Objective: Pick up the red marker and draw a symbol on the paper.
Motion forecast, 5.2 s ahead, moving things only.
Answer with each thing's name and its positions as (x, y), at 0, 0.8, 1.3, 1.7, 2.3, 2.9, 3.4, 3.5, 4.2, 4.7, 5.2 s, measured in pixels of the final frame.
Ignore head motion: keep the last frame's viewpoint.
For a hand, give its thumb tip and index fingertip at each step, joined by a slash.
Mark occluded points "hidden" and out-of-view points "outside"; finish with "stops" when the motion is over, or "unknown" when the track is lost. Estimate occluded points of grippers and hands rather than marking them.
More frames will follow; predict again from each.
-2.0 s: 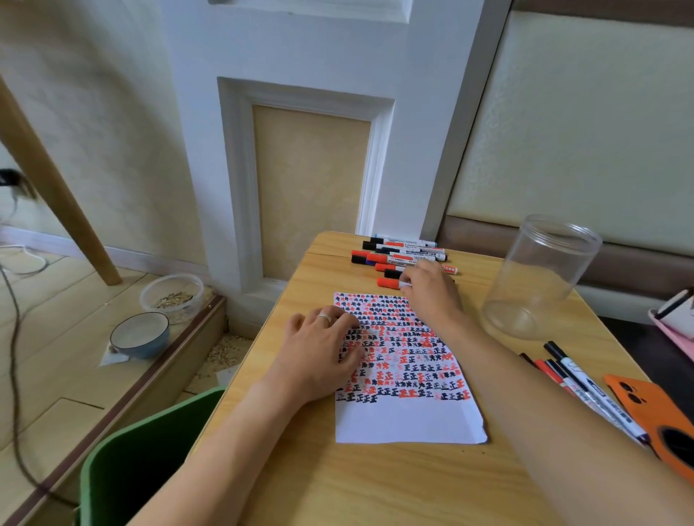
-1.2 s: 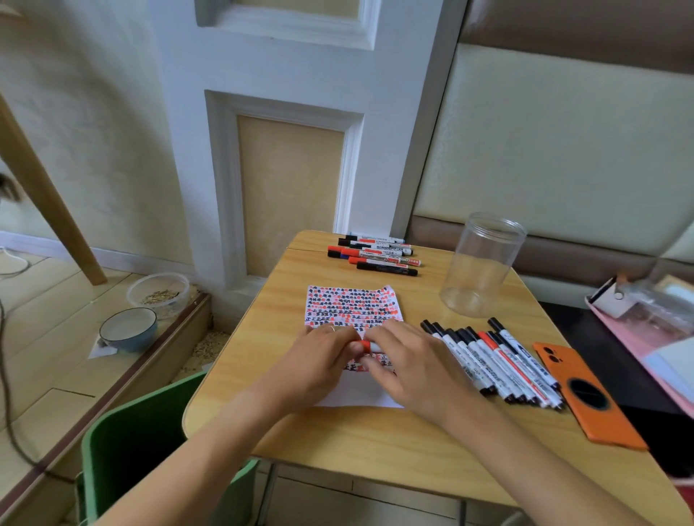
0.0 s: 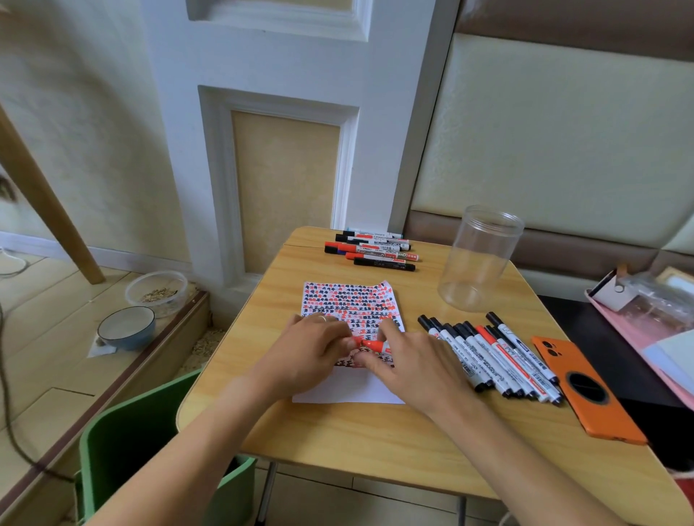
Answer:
red marker with white barrel: (386, 348) (390, 351) (389, 344) (403, 343) (399, 354) (393, 354) (394, 355) (394, 355) (393, 355) (395, 356) (409, 347)
red marker cap: (356, 342) (339, 326) (344, 340) stops
left hand: (351, 335)/(341, 351) (332, 326)/(328, 299) (340, 346)/(325, 308) (340, 346)/(327, 308) (339, 348)/(327, 310) (344, 357)/(328, 311) (344, 357)/(326, 310) (343, 357)/(326, 311) (345, 357)/(326, 311) (343, 356)/(326, 310) (348, 346)/(345, 312)
right hand: (358, 351)/(381, 337) (376, 348)/(380, 338) (389, 328)/(381, 326) (377, 336)/(375, 339) (365, 352)/(378, 363) (358, 353)/(373, 363) (360, 354)/(375, 364) (360, 355)/(375, 365) (359, 354)/(374, 365) (362, 356)/(376, 366) (373, 347)/(380, 361)

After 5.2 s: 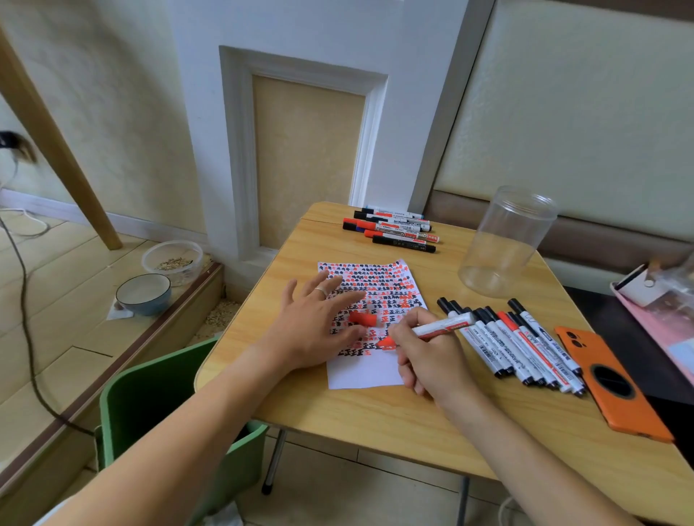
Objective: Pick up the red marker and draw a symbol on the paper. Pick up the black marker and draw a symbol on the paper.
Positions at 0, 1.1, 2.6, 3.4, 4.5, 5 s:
red marker with white barrel: (429, 329) (405, 322) (381, 325) (462, 331) hidden (471, 332)
red marker cap: (363, 319) (359, 321) (343, 309) (439, 308) hidden (438, 308)
left hand: (366, 324)/(363, 289) (378, 326)/(378, 320) (380, 318)/(368, 309) (345, 318)/(348, 296) (349, 291)/(348, 279) (348, 291)/(347, 279)
right hand: (392, 326)/(399, 340) (421, 294)/(406, 315) (385, 328)/(390, 332) (464, 342)/(469, 341) (387, 286)/(392, 294) (406, 240)/(403, 235)

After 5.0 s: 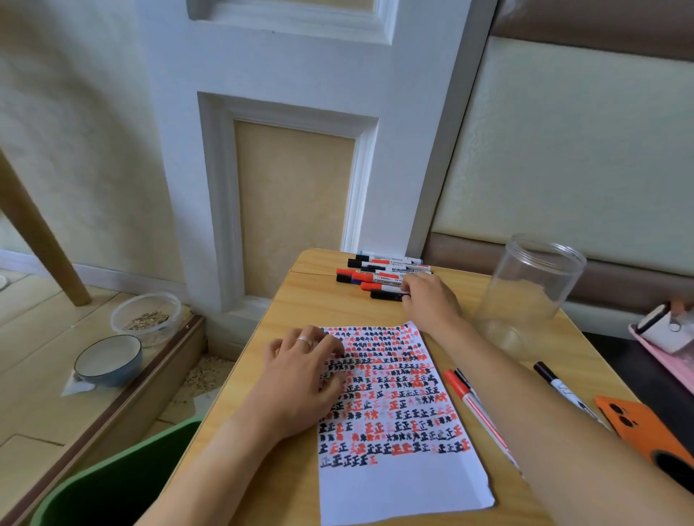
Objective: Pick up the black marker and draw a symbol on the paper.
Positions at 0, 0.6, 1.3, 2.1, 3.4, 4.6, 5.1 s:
black marker: (397, 296) (395, 348) (403, 444) (429, 433) (437, 426) (440, 430) (440, 432)
red marker with white barrel: (391, 289) (394, 315) (405, 312) stops
black marker cap: (381, 294) (366, 345) (364, 368) (361, 394) (362, 385) stops
red marker cap: (371, 286) (375, 314) stops
left hand: (347, 368)/(346, 349) (359, 360)/(350, 324) (394, 428)/(377, 454) (370, 393)/(368, 390) (361, 423)/(332, 360) (371, 438)/(336, 361) (370, 437)/(337, 360)
right hand: (409, 292)/(404, 287) (397, 351)/(399, 346) (399, 450)/(401, 443) (412, 420)/(421, 406) (428, 411)/(409, 385) (396, 436)/(412, 445) (395, 441)/(412, 447)

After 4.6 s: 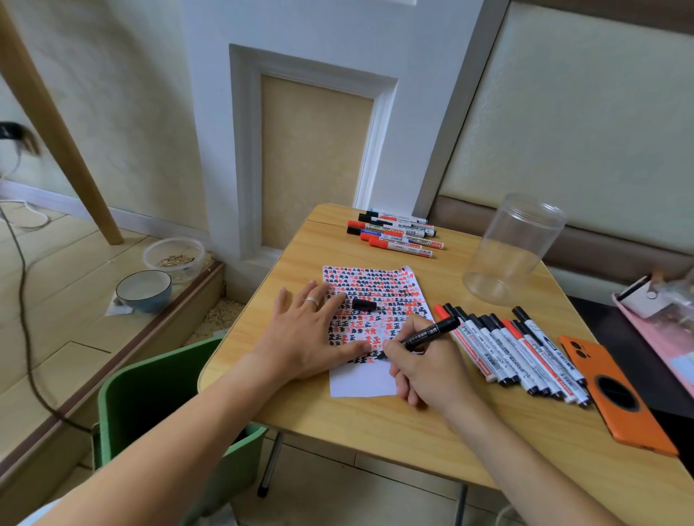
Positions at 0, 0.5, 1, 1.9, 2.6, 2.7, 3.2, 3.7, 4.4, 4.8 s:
black marker: (423, 336) (423, 338) (424, 338) (426, 336) (446, 328) (445, 327) (435, 323) (418, 322) (389, 335) (388, 333)
black marker cap: (364, 305) (364, 305) (364, 305) (364, 305) (375, 322) (375, 323) (377, 325) (366, 323) (351, 319) (350, 319)
left hand: (368, 341)/(344, 288) (367, 340)/(344, 288) (368, 340)/(344, 288) (368, 325)/(344, 289) (371, 325)/(381, 319) (372, 328)/(384, 320) (383, 329)/(393, 320) (386, 319)/(384, 323) (384, 330)/(381, 328) (384, 324)/(373, 328)
right hand: (388, 341)/(400, 348) (387, 345)/(400, 349) (388, 342)/(399, 348) (388, 344)/(399, 349) (406, 321)/(411, 328) (406, 321)/(411, 328) (403, 324)/(406, 322) (422, 306)/(405, 315) (390, 340)/(393, 338) (389, 335)/(392, 342)

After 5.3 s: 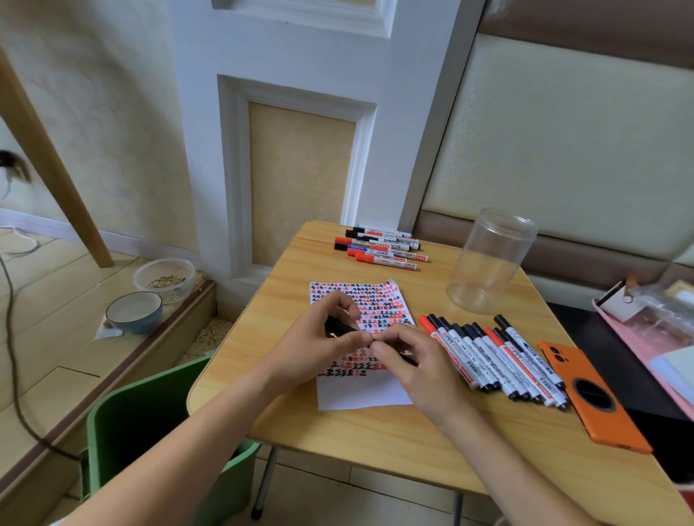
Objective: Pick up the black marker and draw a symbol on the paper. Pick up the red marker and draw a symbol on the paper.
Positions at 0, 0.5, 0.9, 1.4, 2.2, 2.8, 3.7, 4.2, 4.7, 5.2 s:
black marker: (374, 342) (427, 342) (434, 343) (440, 352) stops
red marker with white barrel: (386, 261) (386, 261) (386, 261) (386, 261) (377, 257) (373, 257) (387, 312) (400, 358) (399, 362) (418, 344)
black marker cap: (337, 326) (410, 322) (420, 326) stops
red marker cap: (364, 257) (364, 257) (364, 257) (364, 257) (364, 255) (361, 254) hidden hidden (348, 321) (346, 328)
left hand: (370, 333)/(358, 321) (344, 332)/(342, 309) (344, 333)/(342, 314) (345, 319)/(338, 303) (339, 307)/(335, 284) (339, 297)/(334, 271) (380, 347)/(366, 367) (371, 337)/(360, 351) (358, 322)/(357, 312) (338, 327)/(329, 294)
right hand: (373, 345)/(370, 346) (428, 346)/(436, 340) (447, 359)/(455, 360) (382, 355)/(383, 352) (381, 250)/(375, 243) (375, 260)/(372, 251) (374, 372)/(383, 367) (375, 358)/(393, 350) (390, 358)/(391, 341) (414, 339)/(406, 336)

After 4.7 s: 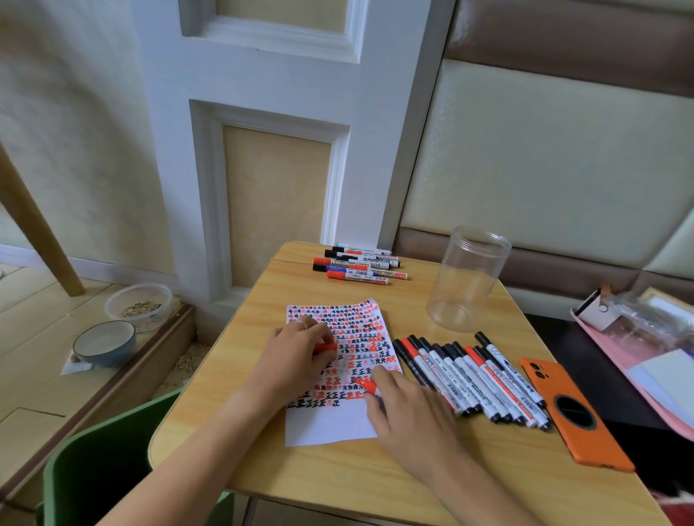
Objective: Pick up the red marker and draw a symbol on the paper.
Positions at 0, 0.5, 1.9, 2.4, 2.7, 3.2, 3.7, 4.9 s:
red marker with white barrel: (376, 390) (395, 372) (387, 382) (388, 380) stops
red marker cap: (325, 347) (323, 355) (323, 355) (323, 355) (323, 355) (323, 355) (323, 355) (340, 375)
left hand: (336, 348)/(335, 337) (315, 355)/(306, 319) (316, 372)/(299, 323) (316, 372)/(299, 324) (316, 372)/(299, 324) (315, 372)/(300, 325) (315, 373)/(300, 325) (344, 380)/(351, 373)
right hand: (367, 387)/(369, 368) (391, 366)/(383, 362) (351, 379)/(365, 393) (351, 379)/(365, 393) (351, 382)/(364, 394) (353, 382)/(366, 393) (351, 382)/(365, 395) (353, 371)/(362, 375)

